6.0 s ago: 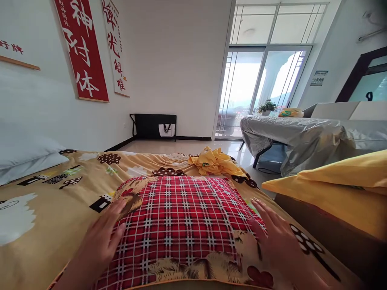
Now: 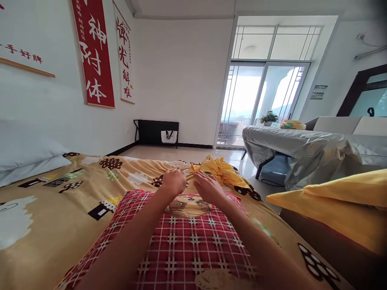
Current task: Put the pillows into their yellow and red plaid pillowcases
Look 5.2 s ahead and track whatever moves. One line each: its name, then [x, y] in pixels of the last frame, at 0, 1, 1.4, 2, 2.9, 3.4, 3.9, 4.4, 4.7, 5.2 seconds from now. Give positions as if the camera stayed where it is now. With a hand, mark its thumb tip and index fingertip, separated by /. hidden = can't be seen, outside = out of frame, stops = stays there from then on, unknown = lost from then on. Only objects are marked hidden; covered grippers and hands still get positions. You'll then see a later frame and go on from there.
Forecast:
red plaid pillow with puppy print: [181, 242] [181, 242] [181, 242] [181, 242] [184, 234] [188, 234] [201, 285] hidden outside outside
right hand: [196, 185]/[193, 180] [227, 205]/[225, 204] [231, 208]/[227, 204] [205, 192]/[206, 189] [197, 199]/[199, 203] [205, 193]/[206, 195] [220, 172]/[232, 178] [263, 184]/[272, 189] [264, 191]/[269, 189] [270, 176]/[276, 185]

